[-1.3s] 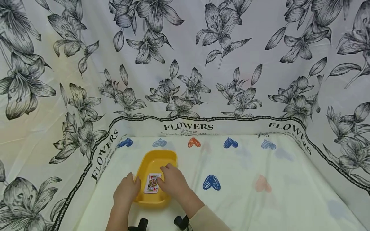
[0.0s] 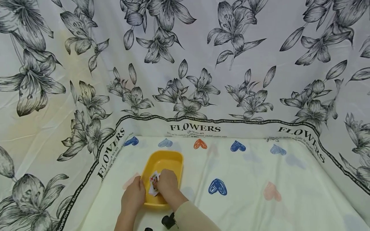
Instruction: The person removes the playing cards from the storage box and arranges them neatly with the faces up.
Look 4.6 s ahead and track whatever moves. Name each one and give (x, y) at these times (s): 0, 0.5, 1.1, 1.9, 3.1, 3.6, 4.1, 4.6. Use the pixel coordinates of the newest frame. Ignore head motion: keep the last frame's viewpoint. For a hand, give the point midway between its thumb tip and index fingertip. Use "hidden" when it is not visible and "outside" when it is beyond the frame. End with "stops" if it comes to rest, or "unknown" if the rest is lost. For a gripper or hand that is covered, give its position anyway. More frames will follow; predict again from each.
king of hearts playing card: (155, 182) (165, 177) (196, 171) (204, 179) stops
right hand: (154, 185) (162, 179) (194, 172) (203, 181) (203, 184) (198, 178) (178, 173) (155, 178)

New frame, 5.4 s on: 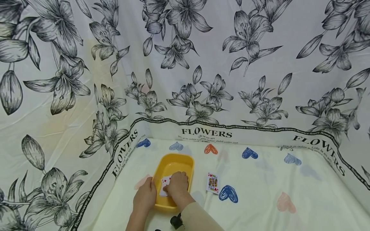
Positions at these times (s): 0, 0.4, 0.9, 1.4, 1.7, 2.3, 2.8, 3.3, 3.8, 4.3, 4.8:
eight of diamonds playing card: (165, 184) (166, 184) (166, 186) (168, 182) (173, 177) (193, 173) (213, 175) (225, 178) (230, 182) stops
right hand: (166, 186) (165, 188) (165, 184) (166, 177) (172, 174) (193, 170) (213, 172) (227, 176) (233, 181) (233, 182) (233, 185)

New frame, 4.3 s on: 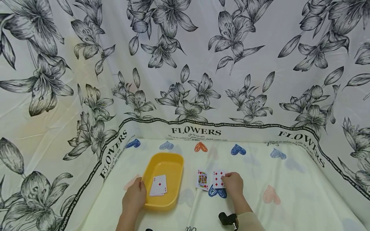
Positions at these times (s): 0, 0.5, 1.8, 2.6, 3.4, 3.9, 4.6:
right hand: (221, 179) (222, 182) (220, 181) (201, 174) (177, 173) (160, 178) (155, 182)

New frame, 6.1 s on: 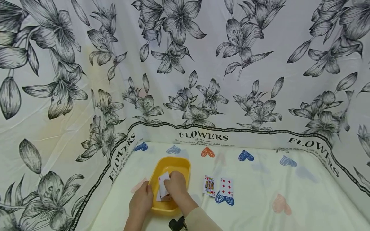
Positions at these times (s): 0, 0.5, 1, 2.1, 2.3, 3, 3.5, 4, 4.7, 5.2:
ace of diamonds playing card: (165, 185) (176, 178) (192, 174) (228, 178) (235, 181) (247, 187) stops
right hand: (161, 184) (174, 177) (190, 171) (230, 176) (237, 179) (248, 187) (249, 189) (249, 191) (242, 187) (222, 180)

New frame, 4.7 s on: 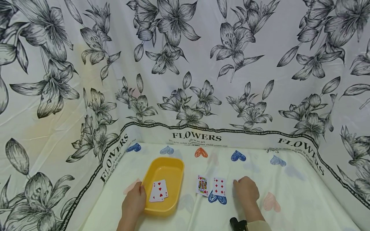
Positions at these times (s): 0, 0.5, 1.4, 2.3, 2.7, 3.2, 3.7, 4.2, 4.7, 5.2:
three of hearts playing card: (160, 189) (160, 189) (160, 189) (160, 189) (160, 189) (156, 190) (156, 189) (156, 189) (157, 187) (168, 183)
right hand: (235, 186) (215, 179) (179, 177) (156, 183) (154, 187) (156, 191) (157, 187) (153, 188) (153, 185) (166, 181)

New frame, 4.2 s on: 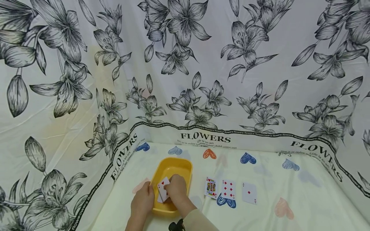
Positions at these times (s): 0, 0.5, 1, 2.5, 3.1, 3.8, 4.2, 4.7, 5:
three of hearts playing card: (165, 189) (165, 187) (177, 183) (249, 187) (265, 194) (271, 199) stops
right hand: (162, 188) (162, 186) (175, 181) (249, 186) (266, 194) (272, 200) (273, 201) stops

